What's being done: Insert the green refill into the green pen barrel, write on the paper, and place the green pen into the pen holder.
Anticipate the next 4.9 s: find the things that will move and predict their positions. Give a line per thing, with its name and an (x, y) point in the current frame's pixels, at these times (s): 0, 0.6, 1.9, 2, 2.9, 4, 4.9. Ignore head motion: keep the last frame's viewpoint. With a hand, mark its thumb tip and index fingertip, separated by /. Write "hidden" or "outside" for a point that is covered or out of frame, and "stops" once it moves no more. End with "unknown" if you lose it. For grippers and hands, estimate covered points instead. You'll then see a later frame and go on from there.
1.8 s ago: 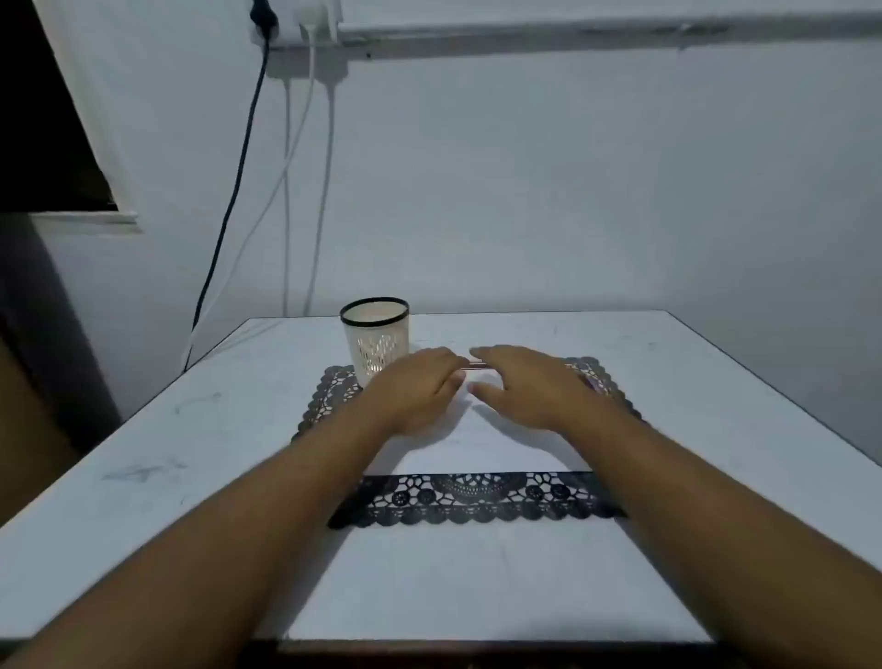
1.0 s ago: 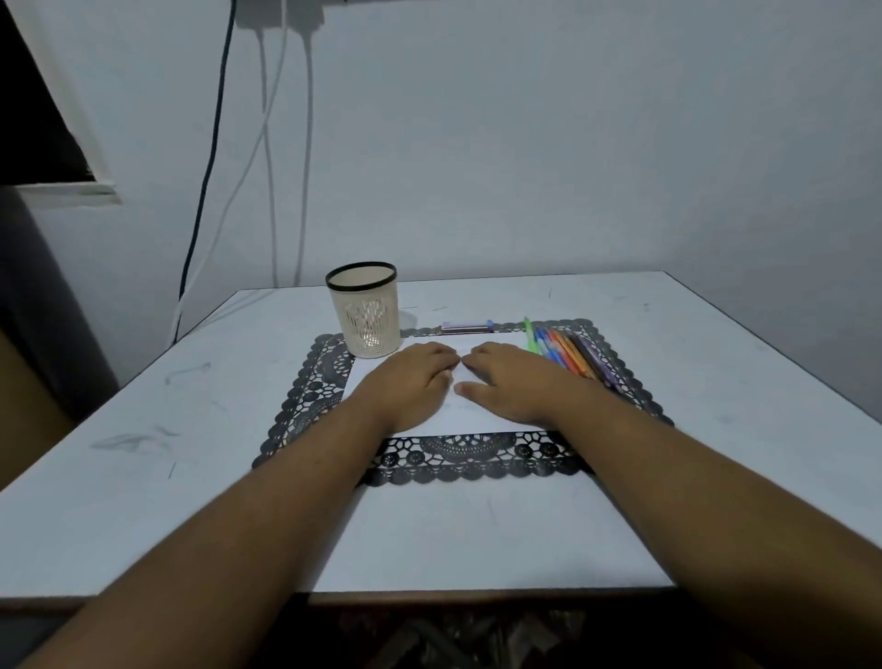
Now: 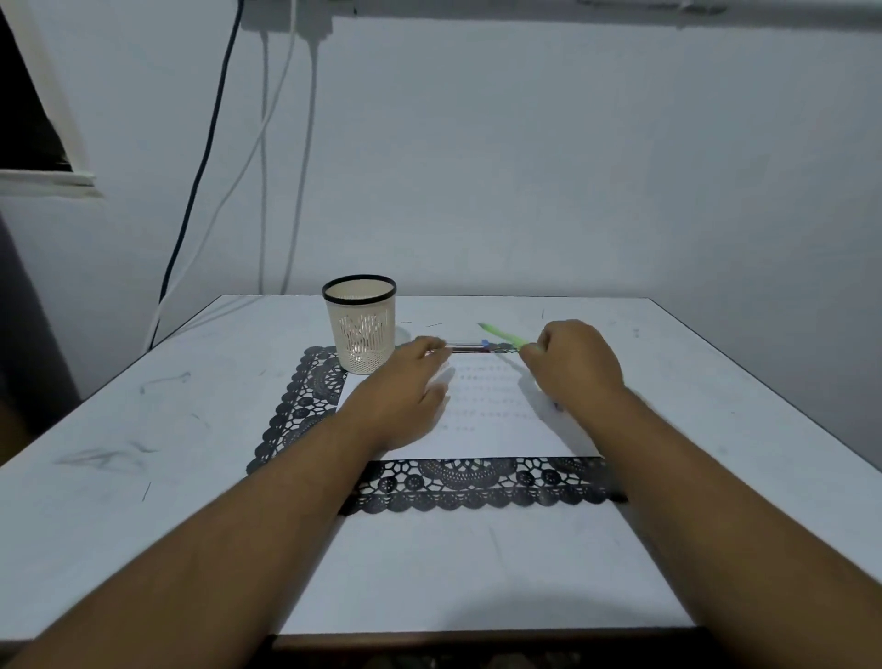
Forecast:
green mechanical pencil: (513, 339) (440, 362) (425, 373) (422, 375) (430, 387) (430, 394) (443, 406)
left hand: (443, 380)/(449, 346) (431, 365)/(438, 356) (428, 378)/(433, 370) (426, 379)/(430, 376) (431, 391)/(436, 392) (430, 398)/(440, 391) (429, 406)/(436, 403)
right hand: (532, 346)/(545, 364) (471, 362)/(464, 369) (489, 369)/(486, 378) (488, 379)/(484, 386) (475, 383)/(474, 389) (495, 389)/(498, 394) (522, 382)/(523, 387)

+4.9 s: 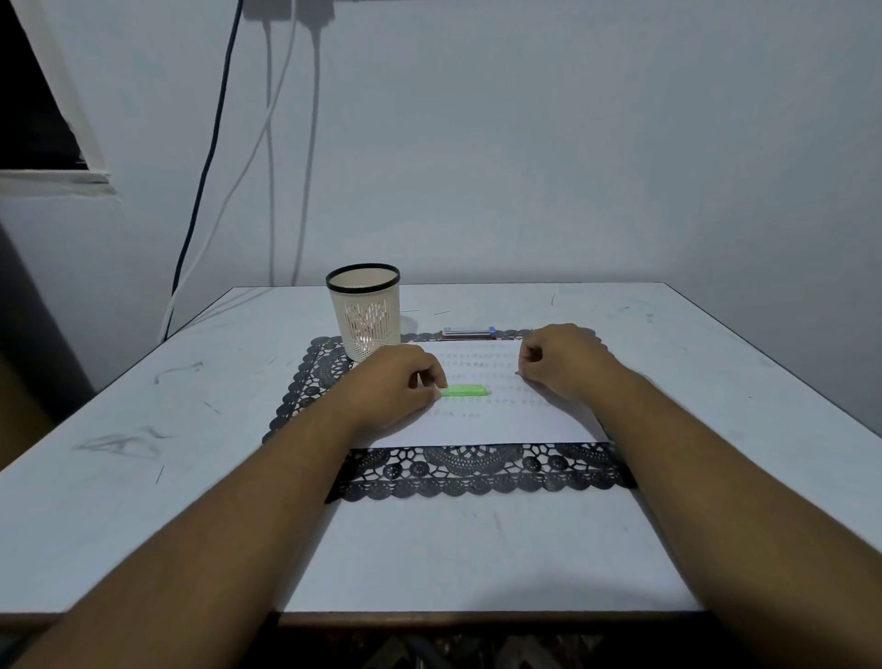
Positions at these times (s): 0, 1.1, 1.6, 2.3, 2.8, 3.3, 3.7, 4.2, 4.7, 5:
right hand: (529, 368)/(529, 373) (533, 364)/(536, 371) (534, 364)/(533, 371) (520, 364)/(522, 370) (525, 368)/(530, 378) (464, 370)/(467, 379) (500, 351)/(488, 354) (527, 332)/(519, 339) (490, 327)/(482, 325) (491, 330)/(484, 322)

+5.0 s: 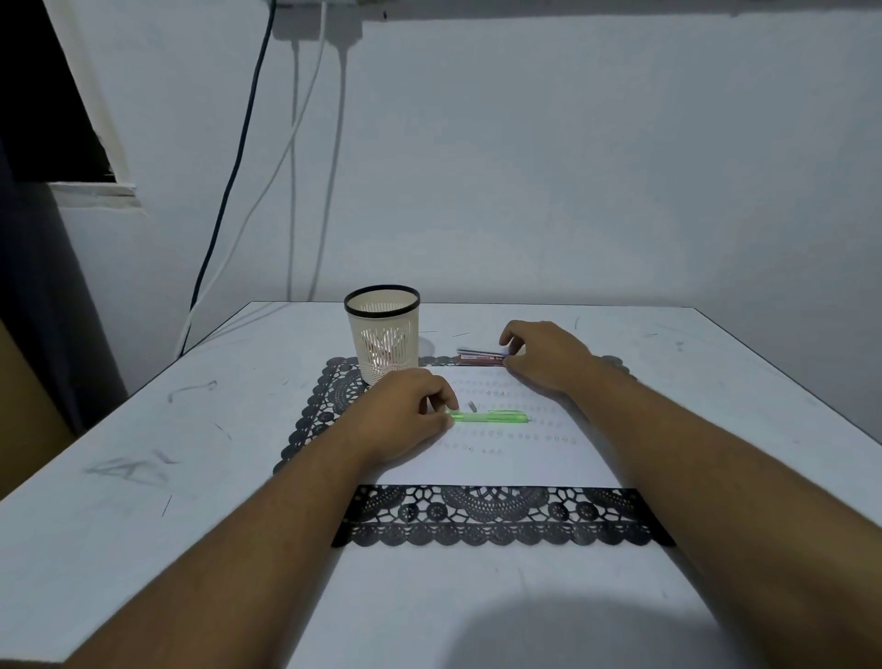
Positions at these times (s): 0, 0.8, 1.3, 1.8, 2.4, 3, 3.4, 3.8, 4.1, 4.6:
red lead refill case: (482, 361) (504, 332) (471, 361) (470, 361) (470, 359) (458, 347) stops
left hand: (447, 415)/(454, 406) (455, 383)/(457, 344) (462, 370)/(464, 347) (464, 371)/(468, 349) (457, 368)/(460, 341) (465, 355)/(460, 341) (467, 357)/(460, 343) (471, 353)/(464, 337) (466, 358)/(461, 343) (470, 359)/(461, 345)
right hand: (513, 357)/(506, 347) (534, 341)/(524, 329) (484, 374)/(479, 350) (500, 348)/(489, 343) (490, 366)/(486, 366) (480, 364)/(466, 369) (482, 366)/(467, 372) (485, 358)/(471, 368) (483, 366)/(466, 371) (479, 368)/(466, 372)

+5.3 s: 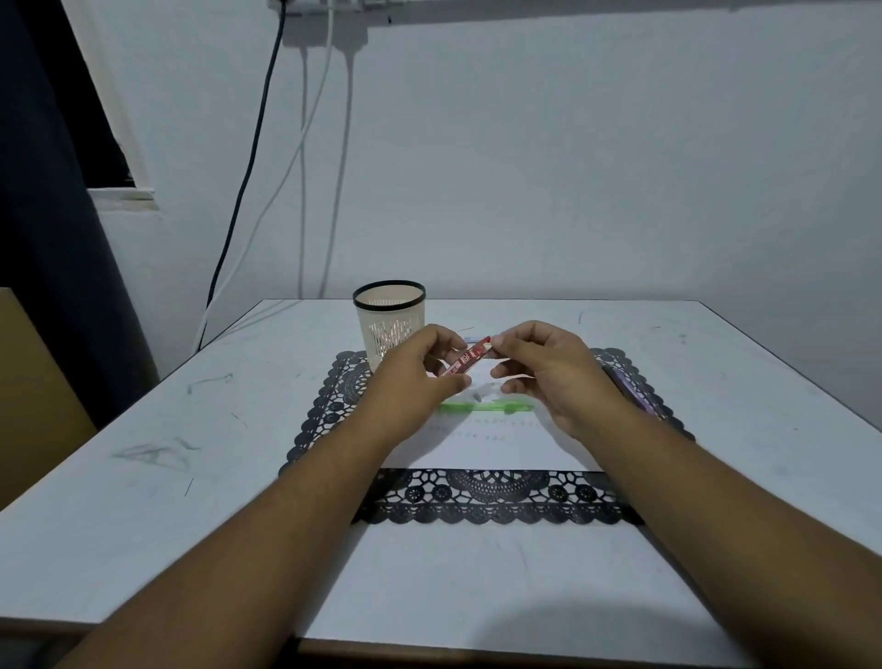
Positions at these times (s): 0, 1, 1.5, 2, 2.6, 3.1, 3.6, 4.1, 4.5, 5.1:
left hand: (467, 381)/(464, 353) (475, 386)/(478, 348) (474, 386)/(479, 349) (476, 388)/(481, 348) (476, 386)/(480, 349) (476, 387)/(482, 349) (478, 388)/(482, 350) (479, 389)/(482, 347) (480, 391)/(485, 349) (467, 353)/(472, 316)
right hand: (491, 341)/(496, 344) (502, 331)/(499, 325) (497, 335)/(499, 328) (507, 325)/(507, 325) (500, 337)/(498, 329) (501, 337)/(504, 331) (505, 331)/(505, 324) (509, 326)/(511, 321) (523, 312)/(527, 309) (577, 309)/(576, 307)

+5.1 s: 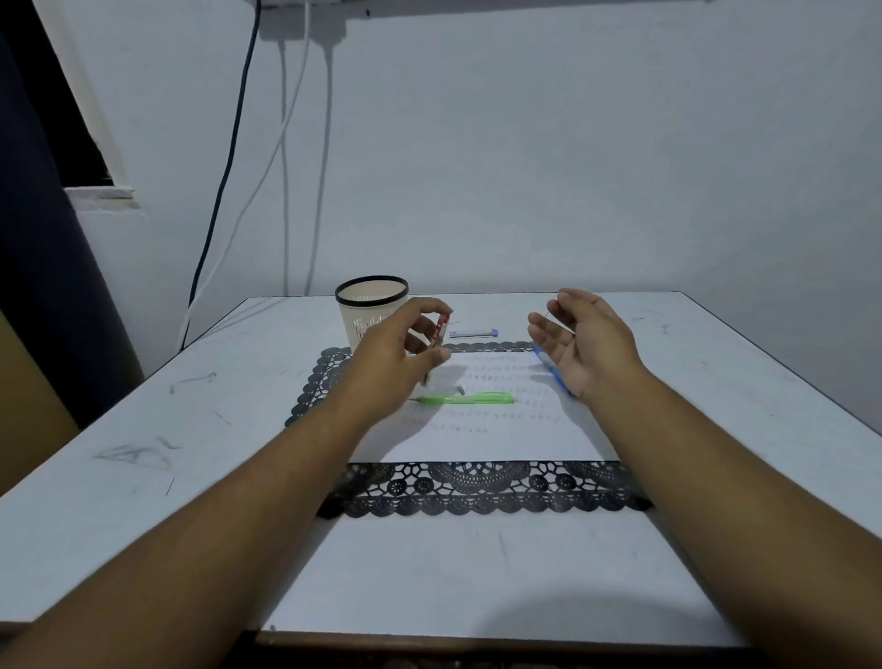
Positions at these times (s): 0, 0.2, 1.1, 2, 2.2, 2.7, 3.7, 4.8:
green mechanical pencil: (463, 399) (463, 399) (463, 399) (453, 357) (455, 359) (463, 358) stops
red lead refill case: (438, 335) (454, 318) (484, 338) (473, 344) stops
left hand: (449, 347)/(452, 310) (457, 333)/(468, 298) (455, 346)/(463, 349) (429, 373)/(436, 371) (430, 374)/(437, 372) (437, 377)/(444, 378) stops
right hand: (557, 301)/(556, 299) (550, 305)/(549, 297) (550, 304)/(554, 302) (518, 308)/(532, 299) (514, 310)/(528, 300) (524, 302)/(538, 293) stops

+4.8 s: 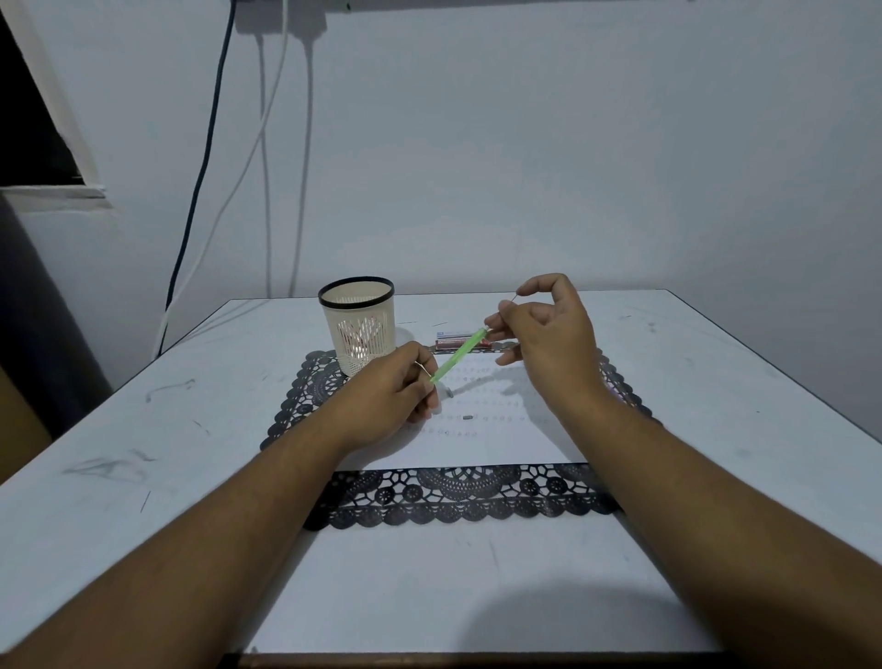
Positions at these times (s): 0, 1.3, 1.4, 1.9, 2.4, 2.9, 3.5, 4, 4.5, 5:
green mechanical pencil: (452, 360) (444, 345) (439, 342) (434, 350) (442, 355) (443, 354) (447, 352) (422, 347) (425, 355) (433, 357)
small pencil end cap: (449, 395) (449, 395) (449, 395) (449, 395) (449, 395) (449, 395) (449, 395) (463, 371) (477, 345) (476, 331)
small pencil eraser plug: (467, 417) (467, 417) (467, 417) (474, 371) (481, 324) (480, 322) (478, 318) (459, 316) (466, 329) hidden
left hand: (424, 378)/(433, 379) (418, 370)/(426, 368) (413, 367)/(421, 366) (409, 371)/(418, 371) (414, 373)/(423, 373) (416, 373)/(423, 374) (418, 375)/(428, 371) (392, 366)/(401, 363) (392, 371)/(404, 370) (399, 373)/(412, 371)
right hand: (506, 299)/(519, 293) (491, 314)/(484, 308) (463, 373)/(470, 371) (478, 372)/(472, 378) (490, 321)/(485, 316) (484, 317)/(482, 319) (484, 313)/(478, 314) (440, 381)/(448, 384) (481, 345)/(475, 351) (482, 324)/(474, 328)

